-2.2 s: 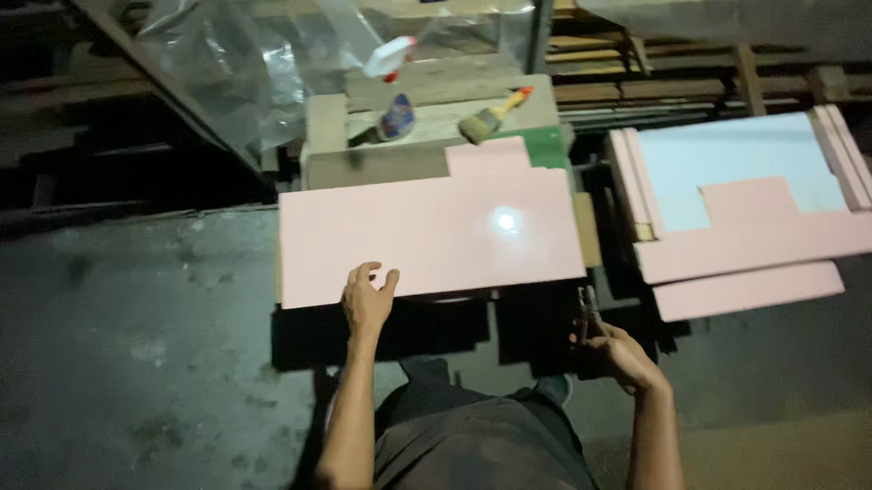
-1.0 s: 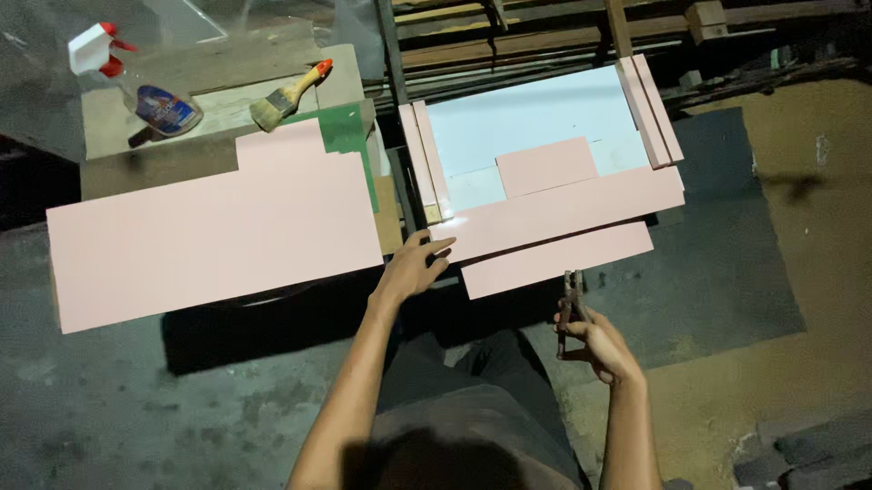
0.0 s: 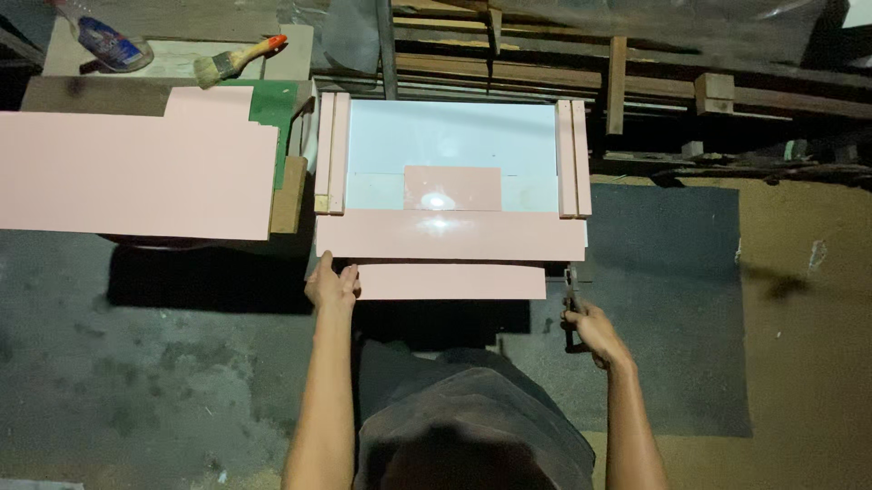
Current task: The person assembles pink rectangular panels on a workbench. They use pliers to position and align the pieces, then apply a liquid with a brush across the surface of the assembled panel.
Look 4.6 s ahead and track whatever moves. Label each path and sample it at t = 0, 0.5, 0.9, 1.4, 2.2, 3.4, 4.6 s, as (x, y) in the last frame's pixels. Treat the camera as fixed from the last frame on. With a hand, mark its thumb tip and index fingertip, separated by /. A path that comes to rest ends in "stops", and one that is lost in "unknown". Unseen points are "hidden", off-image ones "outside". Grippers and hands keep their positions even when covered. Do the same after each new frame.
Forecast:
metal pliers: (572, 299) (580, 292) (582, 298) (589, 306) (513, 313) (356, 309) (301, 284)
long pink panel: (451, 235) (461, 239) (463, 249) (468, 256) (386, 255) (225, 251) (177, 232)
left hand: (330, 251)/(331, 256) (330, 253)/(330, 258) (336, 266)/(334, 268) (330, 275)/(322, 276) (212, 266)/(214, 270) (54, 269)/(55, 272) (50, 257)/(23, 221)
right hand: (571, 316)/(576, 302) (572, 307)/(571, 298) (570, 314)/(571, 310) (564, 320)/(576, 321) (484, 326)/(496, 326) (332, 323)/(351, 324) (283, 300)/(298, 301)

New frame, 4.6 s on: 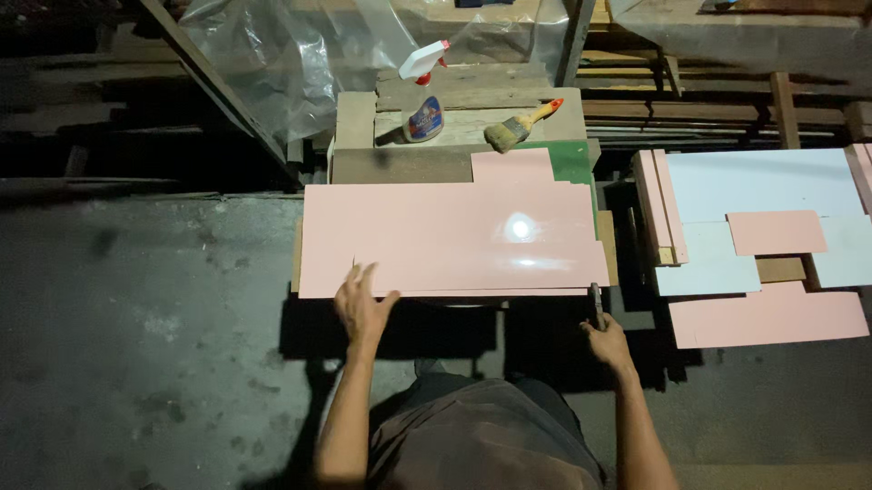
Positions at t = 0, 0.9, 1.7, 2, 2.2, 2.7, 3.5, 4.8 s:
metal pliers: (597, 308) (612, 292) (621, 297) (637, 313) (680, 325) (747, 318) (771, 289) (740, 272)
small pink panel: (777, 233) (777, 233) (777, 233) (777, 233) (777, 233) (777, 233) (777, 233) (753, 231)
left hand: (399, 297)/(371, 265) (407, 295)/(406, 265) (416, 284)/(404, 256) (447, 253)/(433, 231) (503, 262)/(493, 253) (648, 281)/(631, 270) (716, 252)/(703, 237) (723, 245)/(698, 241)
right hand: (584, 323)/(590, 324) (609, 306)/(612, 308) (611, 313)/(613, 311) (626, 329)/(620, 327) (672, 337)/(657, 332) (754, 341)/(736, 340) (771, 303)/(755, 310) (740, 281)/(735, 283)

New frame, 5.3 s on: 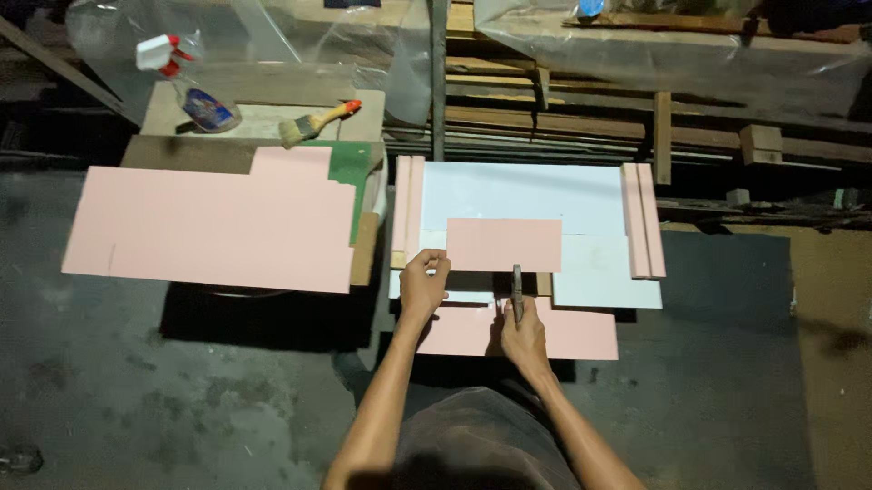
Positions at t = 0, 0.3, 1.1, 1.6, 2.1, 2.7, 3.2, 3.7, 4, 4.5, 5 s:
metal pliers: (518, 293) (453, 293) (371, 277) (371, 250) (380, 224) (372, 213) (363, 212) (383, 249) (418, 284) (436, 312) (430, 313)
small pink panel: (504, 245) (433, 243) (330, 241) (337, 206) (342, 190) (336, 184) (324, 171) (329, 179) stops
left hand: (446, 259)/(445, 255) (373, 261)/(375, 254) (295, 254)/(300, 248) (321, 241)/(323, 241) (327, 221)/(330, 222) (324, 218)/(320, 205) (307, 199)/(306, 194) (331, 217)/(334, 217) (369, 240)/(367, 236) (395, 248)/(381, 241) (393, 258)/(385, 253)
right hand: (509, 304)/(512, 306) (442, 305)/(448, 305) (365, 293)/(378, 283) (355, 260)/(365, 262) (358, 237)/(367, 237) (356, 226)/(375, 221) (351, 225)/(365, 220) (369, 259)/(371, 265) (409, 298)/(412, 298) (435, 332)/(441, 330) (427, 332)/(434, 327)

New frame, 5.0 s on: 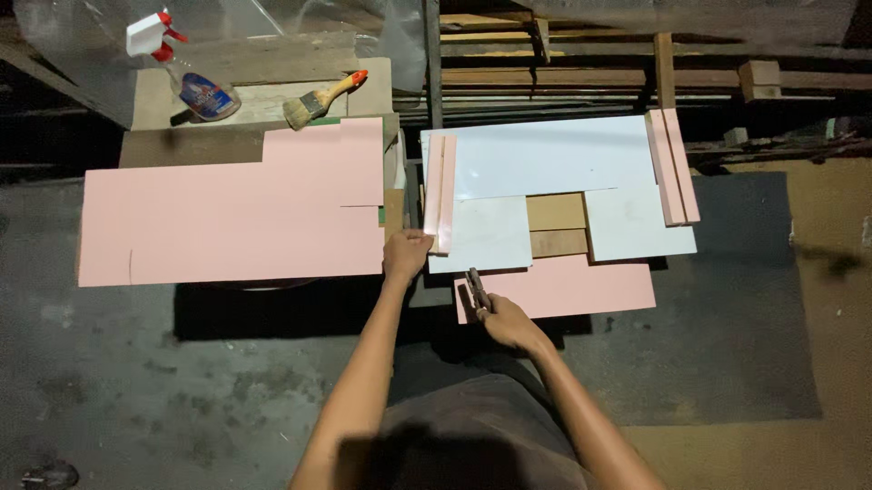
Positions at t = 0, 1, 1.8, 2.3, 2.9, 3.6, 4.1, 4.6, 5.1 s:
metal pliers: (478, 291) (452, 281) (464, 287) (481, 298) (540, 289) (413, 332) (352, 331) (299, 310) (220, 310)
grooved pink strip: (439, 195) (443, 199) (454, 210) (455, 216) (447, 263) (317, 307) (255, 298) (212, 266) (136, 236)
left hand: (432, 240)/(421, 236) (441, 245)/(434, 245) (437, 210)/(431, 221) (447, 199)/(439, 205) (421, 257)/(424, 264) (298, 304)/(299, 300) (277, 309)/(276, 307) (242, 273)/(240, 269) (158, 253)/(162, 242)
right hand: (479, 311)/(483, 305) (450, 302)/(460, 298) (456, 305)/(467, 300) (476, 319)/(482, 309) (572, 311)/(537, 284) (442, 359)/(415, 324) (364, 355)/(356, 324) (307, 338)/(304, 313) (215, 336)/(223, 317)

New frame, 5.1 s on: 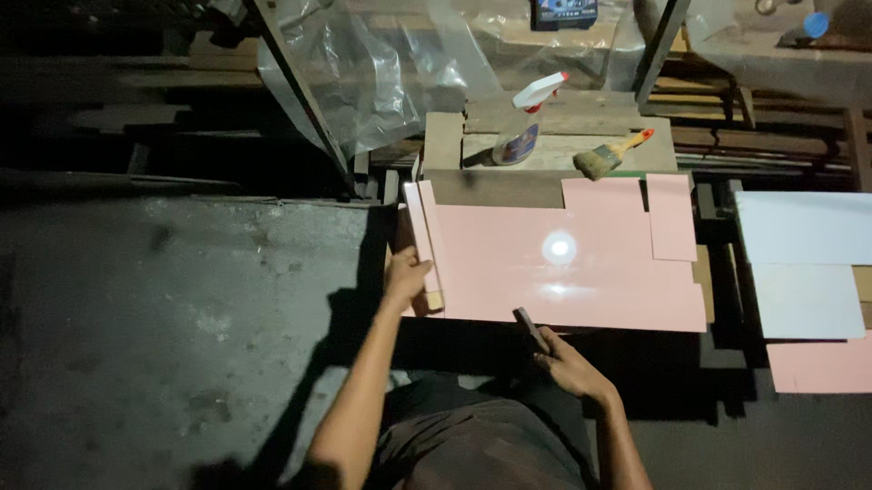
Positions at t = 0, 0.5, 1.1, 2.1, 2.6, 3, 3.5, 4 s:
metal pliers: (531, 329) (514, 314) (508, 308) (619, 342) (745, 364) (752, 349) (790, 259) (771, 250)
grooved pink strip: (424, 245) (403, 251) stops
left hand: (432, 264)/(431, 253) (396, 268)/(385, 246) (398, 266)/(386, 249) (489, 274)/(475, 252) (593, 313)/(572, 286) (600, 311)/(579, 283) (596, 279)/(581, 241) (583, 275)/(572, 237)
right hand: (535, 356)/(529, 336) (522, 345)/(520, 330) (517, 338)/(515, 331) (594, 359)/(595, 351) (699, 377)/(698, 368) (705, 356)/(700, 348) (753, 274)/(771, 272) (734, 273)/(759, 262)

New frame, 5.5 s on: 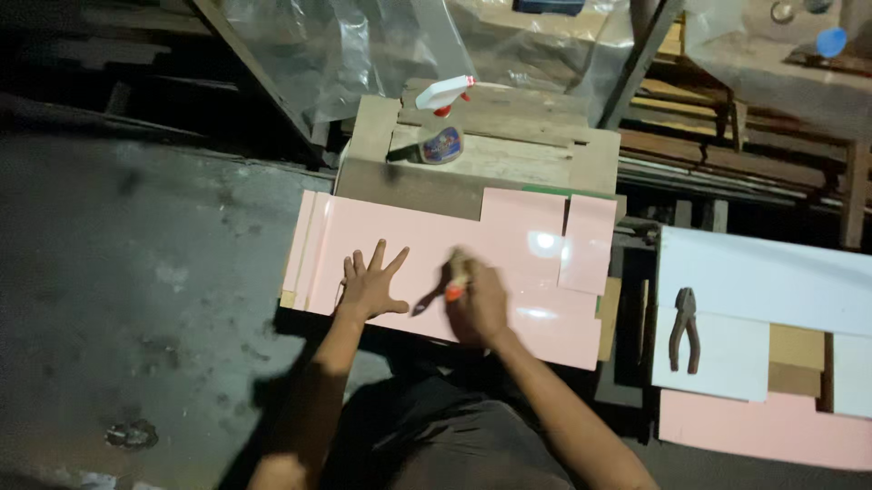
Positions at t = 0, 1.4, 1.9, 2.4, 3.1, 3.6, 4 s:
orange-tipped paintbrush: (458, 275) (573, 352) (597, 350) (561, 350) (546, 350) (531, 338) (478, 303)
left hand: (403, 313)/(406, 251) (397, 305)/(386, 237) (397, 304)/(387, 237) (400, 309)/(389, 240) (402, 310)/(392, 244) (402, 307)/(392, 239) (487, 335)/(482, 272)
right hand: (460, 276)/(463, 261) (570, 337)/(567, 333) (580, 340)/(593, 342) (548, 348)/(556, 342) (553, 353)/(555, 335) (534, 339)/(537, 320) (487, 319)/(490, 293)

